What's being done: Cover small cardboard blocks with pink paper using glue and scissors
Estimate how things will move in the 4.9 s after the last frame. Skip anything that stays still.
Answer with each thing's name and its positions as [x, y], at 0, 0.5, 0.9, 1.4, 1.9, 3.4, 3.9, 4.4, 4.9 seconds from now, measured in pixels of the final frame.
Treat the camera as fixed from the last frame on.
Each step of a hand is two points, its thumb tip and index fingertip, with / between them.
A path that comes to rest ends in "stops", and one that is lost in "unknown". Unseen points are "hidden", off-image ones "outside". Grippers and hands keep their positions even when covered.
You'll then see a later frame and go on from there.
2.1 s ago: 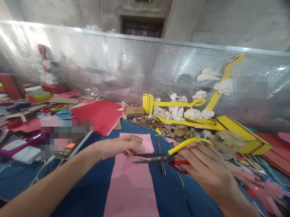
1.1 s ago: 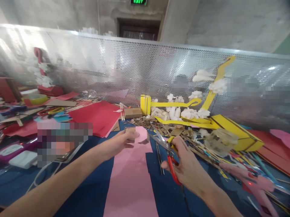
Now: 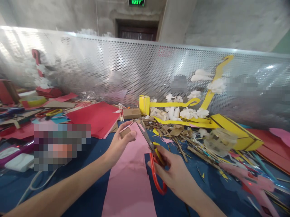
scissors with red and yellow handles: [152, 148] [152, 147] [166, 142] [165, 143] [163, 142] [163, 147] stops
small cardboard block partly covered in pink: [127, 131] [127, 131] [130, 131] [131, 135] [131, 136] [129, 135] stops
small pink paper piece: [135, 129] [137, 129] [136, 127] [136, 130] [138, 131] [138, 136] [138, 135] [137, 137] [137, 137]
left hand: [135, 130]/[132, 123] [135, 130]/[131, 124] [134, 127]/[134, 126] [134, 130]/[135, 130] [136, 133]/[137, 131] [138, 138]/[132, 128] [137, 135]/[131, 127] [137, 138]/[130, 127] [135, 138]/[131, 130]
right hand: [151, 159]/[154, 161] [152, 157]/[156, 163] [159, 150]/[164, 149] [165, 149]/[172, 141] [173, 146]/[171, 139] [184, 151]/[172, 143] [185, 152]/[170, 142] [182, 151]/[169, 144] [184, 150]/[171, 144]

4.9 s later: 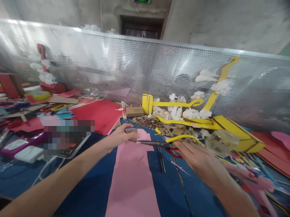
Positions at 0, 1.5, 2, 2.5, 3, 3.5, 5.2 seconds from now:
scissors with red and yellow handles: [165, 145] [163, 149] [155, 148] [155, 148] [165, 149] hidden [168, 149]
small cardboard block partly covered in pink: [132, 132] [126, 120] [127, 122] [127, 123] [136, 121] [137, 123] [138, 135]
small pink paper piece: [141, 135] [131, 118] [130, 118] [130, 119] [134, 116] [136, 119] [139, 124]
left hand: [140, 135]/[134, 127] [131, 119]/[124, 116] unknown
right hand: [188, 149]/[174, 143] [171, 152]/[168, 154] [91, 128]/[81, 128] [144, 120]/[137, 118] [176, 157]/[172, 155] unknown

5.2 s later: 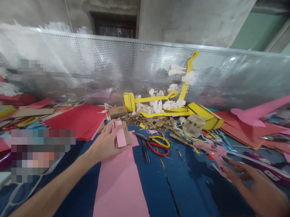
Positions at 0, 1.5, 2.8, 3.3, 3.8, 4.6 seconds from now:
small cardboard block partly covered in pink: [121, 134] [120, 128] [123, 132] stops
small pink paper piece: [118, 124] [133, 173] stops
pink hot glue gun: [214, 151] [158, 123] [153, 137] [152, 138] [155, 135] [153, 139]
left hand: [125, 146]/[124, 125] [117, 124]/[121, 124] [122, 128]/[122, 127] stops
right hand: [223, 168]/[227, 166] [153, 127]/[157, 135] [146, 141]/[142, 144] [146, 143]/[144, 147] [148, 139]/[143, 134] [147, 144]/[143, 145]

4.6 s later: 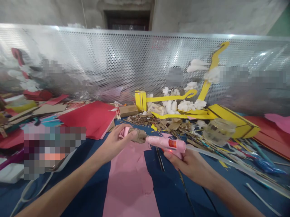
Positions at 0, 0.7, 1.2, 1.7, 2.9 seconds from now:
right hand: [164, 151]/[157, 150] [164, 149]/[156, 146] [166, 149]/[159, 149] [166, 149]/[158, 144] [165, 152]/[157, 145]

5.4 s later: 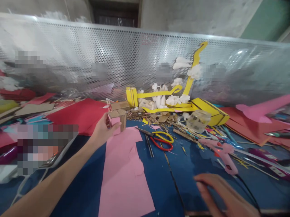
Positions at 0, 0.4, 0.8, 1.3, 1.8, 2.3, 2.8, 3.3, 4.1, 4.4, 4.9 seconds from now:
small cardboard block partly covered in pink: [117, 119] [122, 121] [122, 119] [126, 125] [132, 135] [133, 136] [133, 135] [133, 133] [130, 132] [131, 134] [131, 134]
small pink paper piece: [138, 168] [138, 168] [138, 162] [146, 123] [143, 136] [143, 135] [143, 135] [143, 134] [140, 133] [141, 135] [142, 135]
left hand: [122, 122]/[116, 114] [123, 127]/[119, 116] [124, 127]/[120, 115] [125, 130]/[126, 119] [129, 139]/[136, 129] [130, 139]/[136, 129] [129, 139]/[138, 129] [126, 138]/[142, 135] [126, 137]/[136, 135] [128, 138]/[137, 132] [128, 138]/[137, 132]
right hand: [201, 186]/[195, 179] [139, 168]/[138, 165] [141, 169]/[134, 165] [146, 124]/[146, 126] [144, 135]/[146, 123] [144, 134]/[146, 125] [144, 134]/[146, 126] [143, 134]/[146, 127] [140, 142]/[140, 122] [141, 141]/[139, 124] [142, 140]/[139, 127]

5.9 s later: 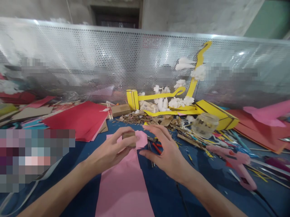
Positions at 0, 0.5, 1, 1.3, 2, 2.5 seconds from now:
scissors with red and yellow handles: [154, 142] [154, 141] [165, 129] [165, 119] [158, 140] [152, 139]
small cardboard block partly covered in pink: [130, 138] [125, 134] [124, 135] [124, 138] [123, 137] [122, 135]
small pink paper piece: [141, 139] [128, 122] stops
left hand: [127, 146]/[138, 141] [125, 136]/[120, 119] [125, 138]/[125, 123] [125, 141]/[126, 126] [125, 140]/[123, 124] [124, 139]/[123, 123]
right hand: [140, 150]/[141, 129] [164, 143]/[162, 141] [169, 134]/[170, 130] [163, 129]/[164, 126] [150, 150]/[157, 145] [154, 147]/[155, 139]

